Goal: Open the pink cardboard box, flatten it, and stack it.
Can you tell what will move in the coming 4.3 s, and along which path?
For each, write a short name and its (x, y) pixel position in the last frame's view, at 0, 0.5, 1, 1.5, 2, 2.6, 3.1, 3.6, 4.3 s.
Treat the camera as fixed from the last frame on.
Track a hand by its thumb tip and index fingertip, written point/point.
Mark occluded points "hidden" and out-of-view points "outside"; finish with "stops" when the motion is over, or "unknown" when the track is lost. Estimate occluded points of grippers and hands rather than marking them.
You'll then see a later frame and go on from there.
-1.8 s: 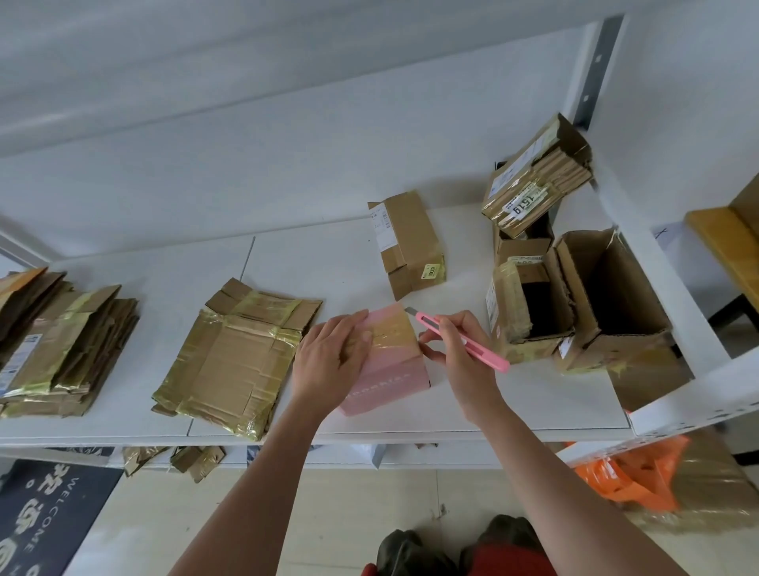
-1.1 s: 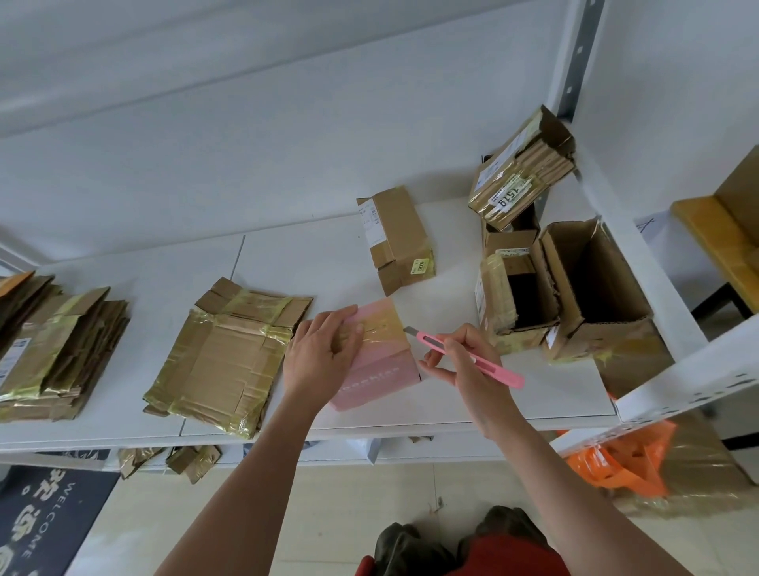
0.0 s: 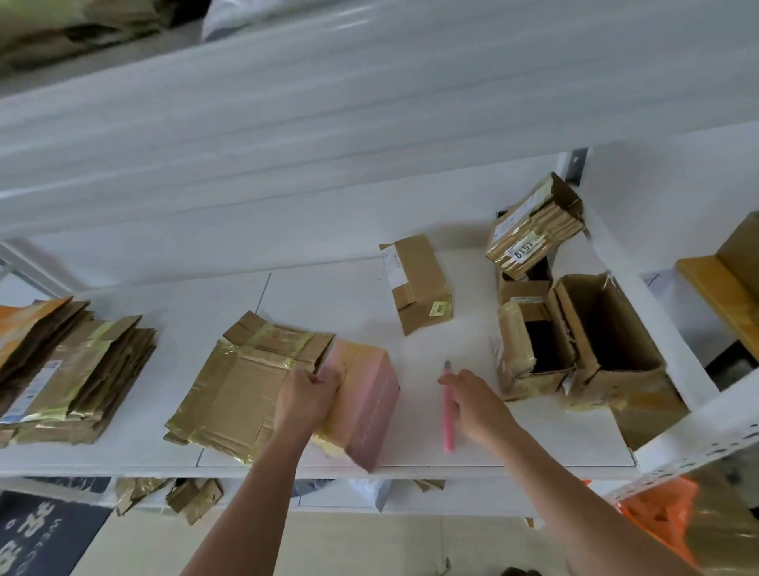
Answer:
pink cardboard box: (356, 401) (358, 361) (361, 372) (364, 378) (347, 394) (373, 382) (385, 384) (394, 386) (333, 388)
pink utility knife: (448, 410) (417, 419) stops
left hand: (340, 366)/(323, 391) (350, 367)/(346, 335) (337, 377)/(341, 342) (334, 384)/(341, 344) (346, 405)/(307, 355) (345, 392)/(348, 350) (348, 361)/(342, 356) (351, 402)/(364, 365) (322, 410)/(292, 415)
right hand: (452, 398)/(437, 376) (342, 362)/(385, 305) (357, 370)/(376, 319) (375, 378)/(374, 327) (383, 399)/(348, 360) (401, 379)/(379, 325) (418, 355)/(419, 361) (426, 343)/(427, 327) (380, 381)/(368, 360)

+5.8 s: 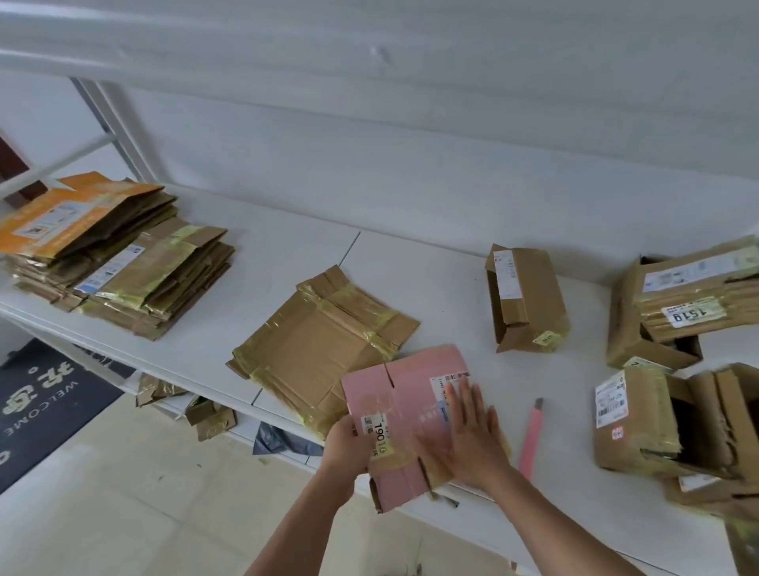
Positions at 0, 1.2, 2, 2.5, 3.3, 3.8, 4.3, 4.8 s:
pink cardboard box: (417, 422) (324, 352) (327, 352) (320, 352) (287, 283) (94, 257) (81, 204) (78, 205)
flattened brown taped cardboard box: (320, 349) (320, 349) (320, 349) (321, 363) (235, 322) outside outside outside
left hand: (364, 442)/(381, 428) (289, 345)/(272, 325) (305, 360)/(274, 353) (301, 364)/(262, 363) (199, 343)/(181, 329) outside outside outside
right hand: (423, 427)/(459, 381) (326, 333)/(345, 308) (345, 331)/(351, 314) (329, 371)/(360, 337) (301, 307)/(335, 297) (112, 273)/(148, 272) (95, 213)/(128, 213) (91, 213)/(117, 216)

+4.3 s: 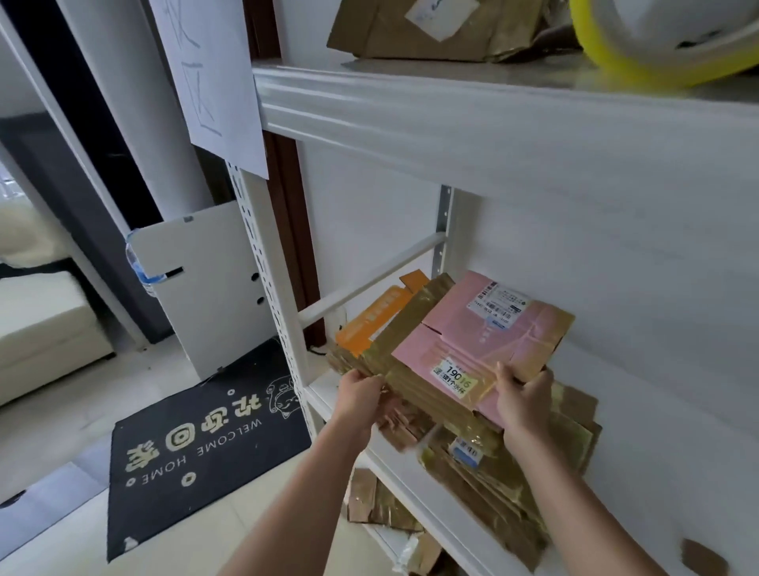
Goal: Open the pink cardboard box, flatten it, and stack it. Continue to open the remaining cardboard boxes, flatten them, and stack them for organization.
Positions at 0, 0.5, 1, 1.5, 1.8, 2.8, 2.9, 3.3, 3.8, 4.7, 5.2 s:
pink cardboard box: (482, 344) (436, 322) (433, 322) (533, 379) (522, 421) (514, 411) (516, 410) (512, 414) (522, 400) stops
flattened brown taped cardboard box: (427, 362) (388, 335) (392, 340) (411, 323) stops
left hand: (382, 383)/(387, 378) (365, 345)/(354, 298) (376, 339)/(378, 331) (423, 342)/(423, 329) (490, 412)/(487, 380) (452, 379)/(455, 348) (452, 360)/(450, 334) (445, 376)/(446, 345) (495, 379)/(492, 349) outside outside
right hand: (502, 364)/(525, 367) (449, 335)/(468, 342) (453, 339)/(477, 340) (563, 399)/(586, 400) (550, 447)/(603, 427) (468, 473)/(519, 408) (470, 441)/(520, 408) (488, 425)/(520, 410) (554, 442)/(567, 411) unknown

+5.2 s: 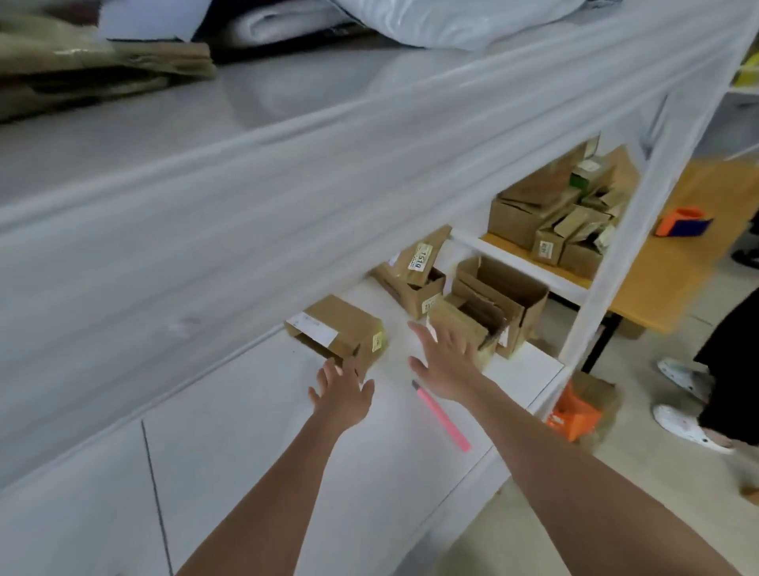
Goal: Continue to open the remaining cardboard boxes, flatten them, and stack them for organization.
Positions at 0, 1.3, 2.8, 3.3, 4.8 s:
pink utility knife: (442, 417) (442, 417) (371, 409) (345, 451) (469, 472)
small brown cardboard box with white label: (338, 333) (329, 439) (373, 493) (375, 498) (371, 499)
left hand: (369, 376)/(350, 354) (329, 502)/(355, 506) (361, 510)/(297, 487) (361, 506)/(293, 489) (359, 512)/(291, 491)
right hand: (410, 353)/(411, 320) (362, 445)/(346, 398) (348, 419)/(347, 417) (326, 466)/(326, 466) (446, 490)/(453, 490)

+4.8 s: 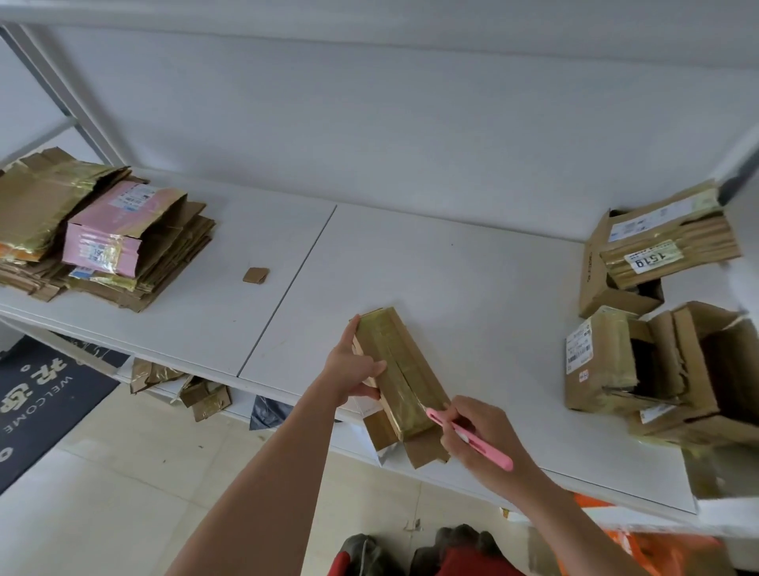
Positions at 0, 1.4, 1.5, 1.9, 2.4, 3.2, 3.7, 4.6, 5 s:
pink utility knife: (468, 438) (536, 380) (535, 383) (526, 384) (520, 381) (514, 385) (515, 401) (536, 411) (508, 403)
left hand: (381, 371)/(361, 316) (411, 364)/(391, 326) (419, 369)/(392, 326) (421, 375)/(392, 327) (421, 375)/(392, 327) (422, 374)/(390, 326) (422, 375)/(391, 326) (422, 368)/(389, 329) (382, 343)/(333, 314)
right hand: (440, 425)/(445, 433) (512, 364)/(507, 369) (509, 366)/(506, 371) (501, 366)/(496, 371) (498, 363)/(492, 368) (493, 370)/(493, 382) (491, 387)/(492, 397) (510, 393)/(509, 402) (486, 385)/(484, 393)

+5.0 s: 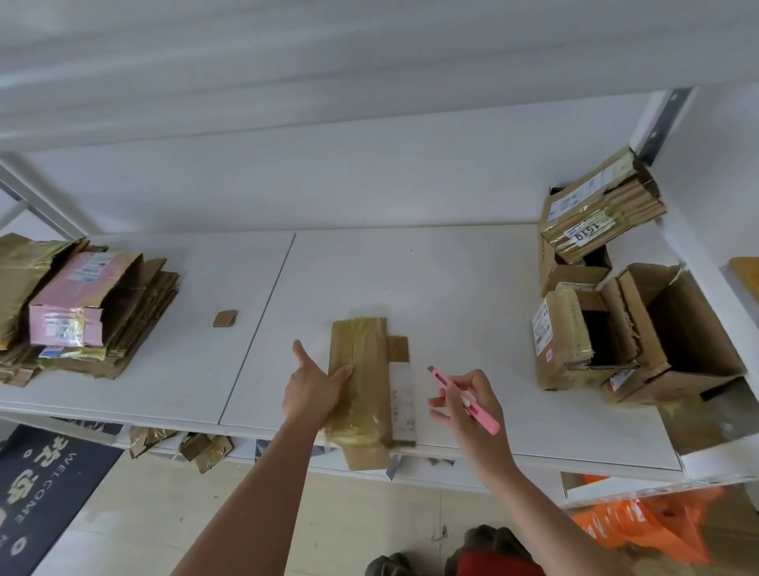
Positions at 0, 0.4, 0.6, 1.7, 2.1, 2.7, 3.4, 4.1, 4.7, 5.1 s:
pink utility knife: (465, 400) (447, 417) (443, 431) (451, 387) (449, 385) (450, 395) (451, 421) (462, 392) (460, 384) (460, 384)
small brown cardboard box with white label: (365, 386) (372, 386) (374, 385) (356, 382) (354, 383) (354, 384) (357, 386) (358, 394) (329, 401) (325, 405)
left hand: (349, 364)/(296, 344) (352, 374)/(336, 325) (355, 376)/(342, 332) (372, 387)/(334, 342) (374, 396)/(335, 342) (372, 396)/(336, 343) (372, 397)/(337, 343) (370, 410)/(345, 349) (325, 396)/(318, 401) (317, 404)/(313, 406)
right hand: (449, 385)/(450, 393) (430, 400)/(434, 409) (427, 407)/(431, 421) (434, 371)/(435, 380) (434, 369)/(434, 378) (432, 380)/(437, 393) (431, 407)/(438, 419) (453, 377)/(437, 343) (337, 409)/(348, 374) (321, 407)/(338, 373)

